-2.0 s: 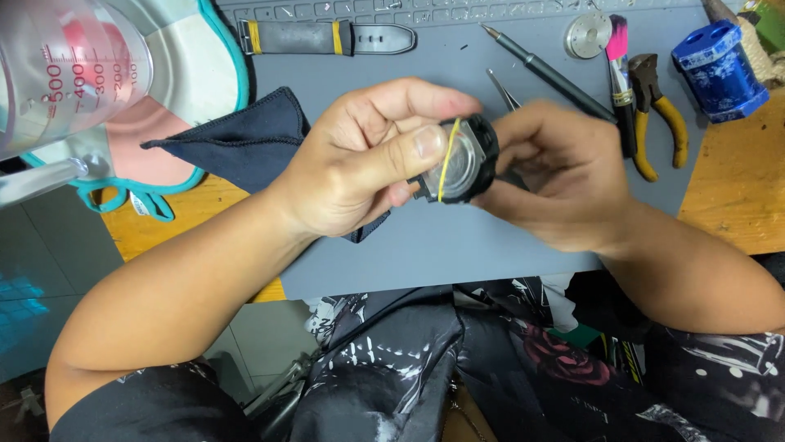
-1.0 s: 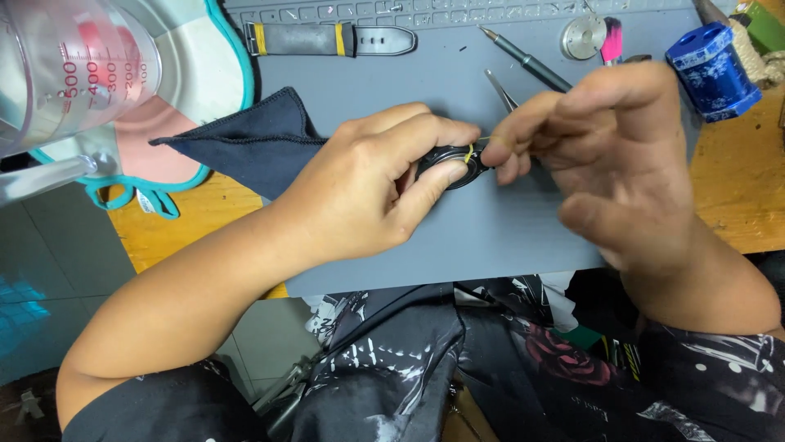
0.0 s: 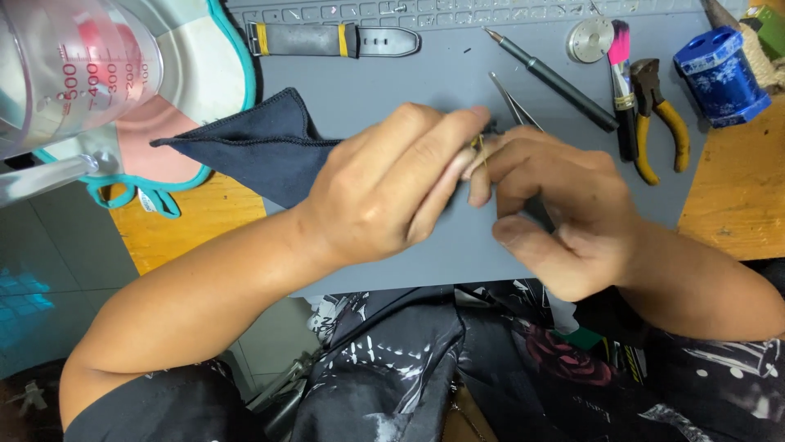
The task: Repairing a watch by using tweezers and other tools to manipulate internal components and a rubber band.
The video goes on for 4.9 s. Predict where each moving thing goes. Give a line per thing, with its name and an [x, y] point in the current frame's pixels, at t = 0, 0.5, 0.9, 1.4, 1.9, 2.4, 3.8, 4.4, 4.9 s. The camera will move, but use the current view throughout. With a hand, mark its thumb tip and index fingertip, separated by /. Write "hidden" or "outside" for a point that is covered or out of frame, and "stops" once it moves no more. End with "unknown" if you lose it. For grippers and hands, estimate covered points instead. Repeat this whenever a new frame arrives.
black digital watch case: [483, 133] [444, 101] [460, 116] [457, 107] [457, 117] [450, 192] [472, 179] [476, 159] [470, 190]
yellow rubber band: [482, 155] [460, 114] [474, 124] [472, 114] [499, 99] hidden [465, 173] [478, 154] [471, 185]
left hand: [455, 143]/[469, 105] [437, 97]/[446, 61] [455, 113]/[466, 79] [453, 105]/[462, 72] [467, 117]/[472, 82] [462, 205]/[443, 201] [467, 156]/[501, 140] [451, 185]/[499, 112] [459, 247]/[507, 146]
right hand: [497, 217]/[504, 224] [484, 210]/[491, 208] [493, 230]/[486, 216] [508, 216]/[516, 207] [592, 200]/[598, 168] [466, 207]/[488, 198] [545, 278]/[643, 87] [482, 199]/[512, 158] [500, 232]/[547, 258]

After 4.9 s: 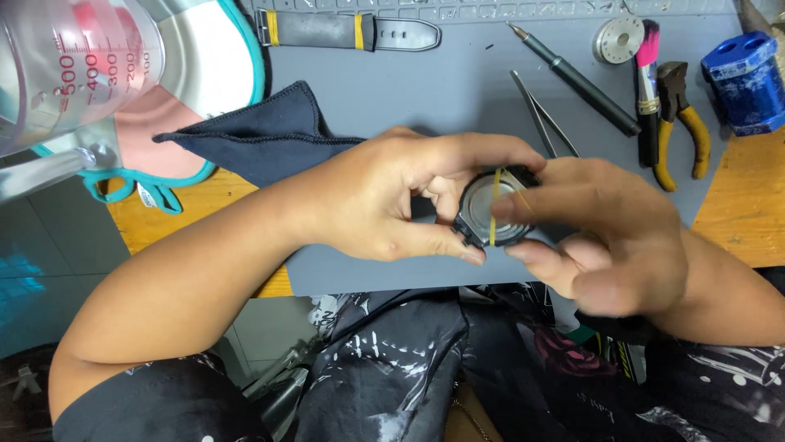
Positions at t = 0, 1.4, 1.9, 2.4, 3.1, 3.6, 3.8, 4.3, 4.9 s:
black digital watch case: [495, 207] [493, 209] [488, 200] [489, 196] [482, 214] [477, 224] [480, 215] [488, 186] [475, 143]
yellow rubber band: [497, 203] [491, 206] [487, 198] [487, 196] [483, 211] [482, 225] [488, 212] [485, 180] [466, 132]
left hand: [481, 265]/[536, 164] [487, 254]/[519, 172] [488, 240]/[511, 159] [485, 236]/[513, 157] [475, 252]/[510, 186] [474, 247]/[509, 191] [475, 249]/[511, 183] [481, 237]/[509, 152] [486, 195]/[490, 102]
right hand: [522, 249]/[578, 287] [542, 263]/[553, 287] [520, 276]/[521, 238] [554, 286]/[539, 251] [566, 315]/[523, 230] [506, 325]/[511, 319] [506, 259]/[544, 369] [490, 221]/[551, 231] [499, 207]/[505, 245]

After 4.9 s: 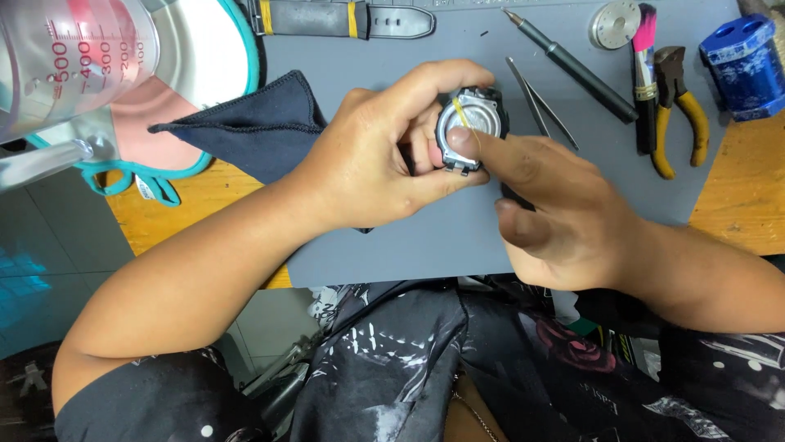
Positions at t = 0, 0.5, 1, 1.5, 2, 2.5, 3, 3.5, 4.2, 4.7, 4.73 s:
black digital watch case: [471, 128] [478, 124] [499, 129] [502, 133] [479, 112] [502, 133] [500, 131] [492, 120] [493, 110] [498, 135] [497, 133]
yellow rubber band: [461, 115] [463, 113] [480, 121] [480, 125] [469, 120] [503, 131] [508, 130] [515, 117] [485, 126] [494, 134] [494, 133]
left hand: [483, 181]/[485, 84] [497, 180]/[489, 82] [513, 193]/[500, 81] [515, 198]/[499, 89] [504, 169]/[465, 56] [496, 201]/[491, 74] [488, 159]/[493, 140] [472, 140]/[493, 106] [484, 149]/[491, 68] [486, 162]/[493, 125] [487, 161]/[493, 123]
right hand: [496, 193]/[499, 224] [523, 185]/[521, 190] [504, 195]/[505, 243] [497, 199]/[512, 263] [576, 162]/[664, 121] [511, 158]/[515, 119] [506, 158]/[513, 115] [516, 133]/[520, 99] [513, 140]/[526, 80] [537, 124]/[534, 111] [536, 126]/[535, 109]

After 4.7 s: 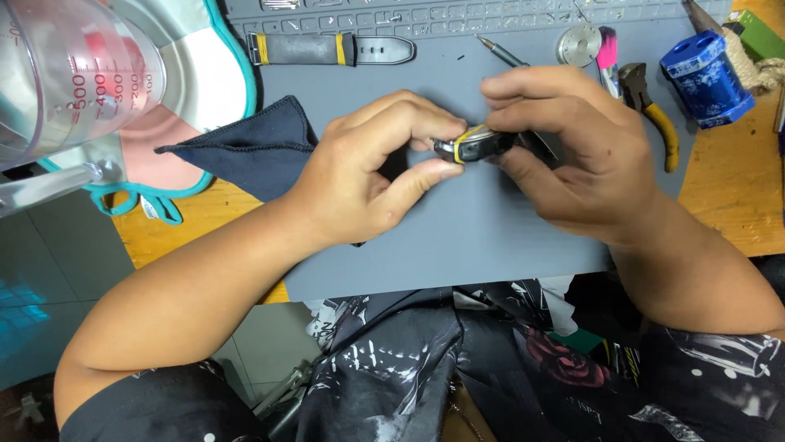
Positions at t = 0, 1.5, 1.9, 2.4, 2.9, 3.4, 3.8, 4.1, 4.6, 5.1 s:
black digital watch case: [473, 145] [450, 143] stops
black watch strap bundle: [331, 49] [352, 56] [429, 80] [476, 130] [470, 138] [471, 140] [481, 145] [480, 154] [478, 143] [484, 183]
yellow rubber band: [340, 49] [344, 55] [433, 74] [477, 126] [470, 142] [471, 144] [482, 143] [491, 144] [481, 137] [498, 176]
left hand: [456, 167]/[459, 133] [313, 76]/[316, 61] [424, 101]/[412, 84] [464, 157]/[483, 109] [463, 169]/[468, 118] [454, 169]/[466, 132] [433, 177]/[466, 135] [429, 173]/[468, 145] [458, 163]/[478, 143] [469, 186]/[499, 172]
right hand: [500, 135]/[497, 120] [578, 75]/[593, 46] [550, 92]/[568, 80] [501, 124]/[509, 129] [498, 131]/[491, 142] [495, 140]/[501, 141] [515, 120]/[527, 123] [527, 115]/[546, 116] [506, 129]/[540, 142] [538, 150]/[574, 142]

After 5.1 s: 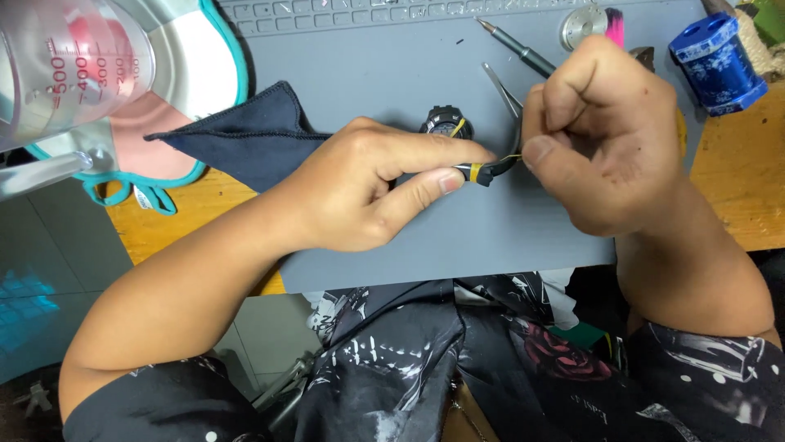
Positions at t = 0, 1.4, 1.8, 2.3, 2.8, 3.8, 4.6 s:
black watch strap bundle: [476, 173] [484, 173] [450, 152] [457, 124] [460, 112] [455, 115] [459, 132]
yellow rubber band: [491, 166] [481, 168] [485, 153] [445, 137] [458, 120] [451, 128] [491, 80]
left hand: [458, 175]/[490, 161] [480, 175]/[479, 147] [455, 157]/[469, 154] [447, 147]/[460, 95] [433, 129]/[439, 119] [429, 126]/[442, 111] [432, 141]/[445, 134]
right hand: [531, 138]/[567, 129] [504, 124]/[566, 104] [519, 132]/[543, 115] [474, 147]/[470, 155] [489, 154]/[499, 154] [495, 210]/[486, 165] [589, 174]/[529, 51]

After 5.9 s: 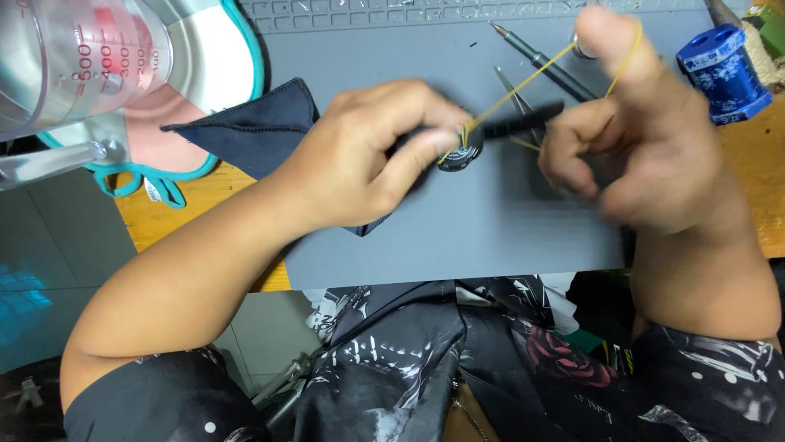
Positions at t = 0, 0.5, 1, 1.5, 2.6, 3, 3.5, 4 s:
black watch strap bundle: [483, 131] [455, 60] [483, 153] [478, 118] [446, 95] [427, 133] [463, 141] [464, 146]
yellow rubber band: [530, 79] [462, 94] [506, 103] [561, 59] hidden hidden hidden hidden
left hand: [447, 134]/[457, 128] [425, 74]/[437, 61] [442, 138]/[460, 130] [432, 121]/[451, 113] [432, 104]/[459, 74] [445, 120]/[447, 98] [466, 151]/[478, 106] [468, 157]/[475, 110]
right hand: [606, 209]/[581, 36] [520, 248]/[498, 169] [541, 125]/[552, 125] [528, 135]/outside [642, 24]/[678, 6] [490, 155]/[499, 138] [492, 117]/[503, 118] [497, 108]/[503, 121]

